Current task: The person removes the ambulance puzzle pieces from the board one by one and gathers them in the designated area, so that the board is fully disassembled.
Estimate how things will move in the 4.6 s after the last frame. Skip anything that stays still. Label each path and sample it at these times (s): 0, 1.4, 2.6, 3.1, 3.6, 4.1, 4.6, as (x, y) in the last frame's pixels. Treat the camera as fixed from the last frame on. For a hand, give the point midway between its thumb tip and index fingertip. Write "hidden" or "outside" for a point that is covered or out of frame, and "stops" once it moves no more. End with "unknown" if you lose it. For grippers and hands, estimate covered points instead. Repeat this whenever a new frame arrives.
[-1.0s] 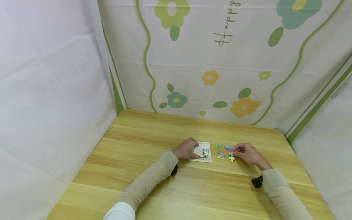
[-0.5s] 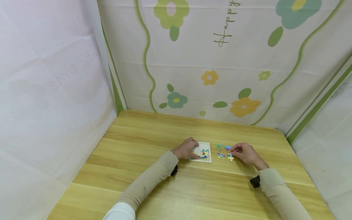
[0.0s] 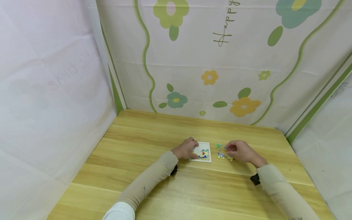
ambulance puzzle piece with teal window and red mark: (205, 152) (206, 151) (212, 152) (228, 154) (242, 156) (240, 158) (240, 157)
right hand: (227, 153) (208, 153) (216, 151) (233, 154) (248, 156) (244, 158) (244, 157)

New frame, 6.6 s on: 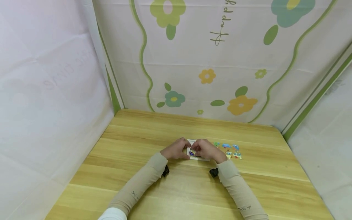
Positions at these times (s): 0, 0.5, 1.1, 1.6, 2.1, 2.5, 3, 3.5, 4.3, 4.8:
puzzle corner piece with purple-blue stripe: (191, 153) (192, 152) (199, 151) (219, 155) (222, 162) stops
left hand: (191, 154) (191, 154) (191, 154) (191, 153) (191, 153) (191, 154) (191, 154) (192, 153) (198, 157) (198, 156)
right hand: (193, 154) (192, 151) (200, 149) (220, 153) (224, 159) (223, 160) (222, 160) (216, 157) (201, 156) (201, 157)

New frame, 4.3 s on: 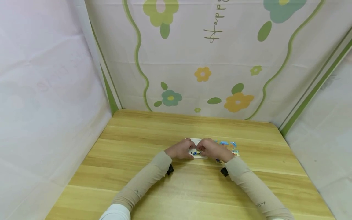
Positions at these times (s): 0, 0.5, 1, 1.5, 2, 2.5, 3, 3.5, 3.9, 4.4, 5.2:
puzzle edge piece with blue wheel: (195, 153) (195, 153) (195, 153) (200, 153) (215, 157) (229, 157) (227, 160) stops
right hand: (198, 154) (198, 155) (198, 152) (203, 152) (220, 157) (233, 158) (232, 159) (231, 160) (219, 153) (203, 153) (203, 152)

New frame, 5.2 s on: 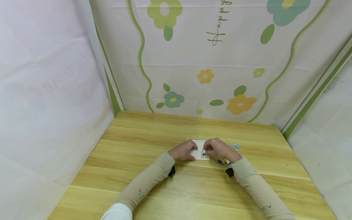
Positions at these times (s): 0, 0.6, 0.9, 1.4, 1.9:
puzzle corner piece with blue wheel: (204, 154) (205, 154) (210, 153) (228, 155) (242, 163)
right hand: (205, 153) (207, 153) (213, 152) (231, 155) (245, 161)

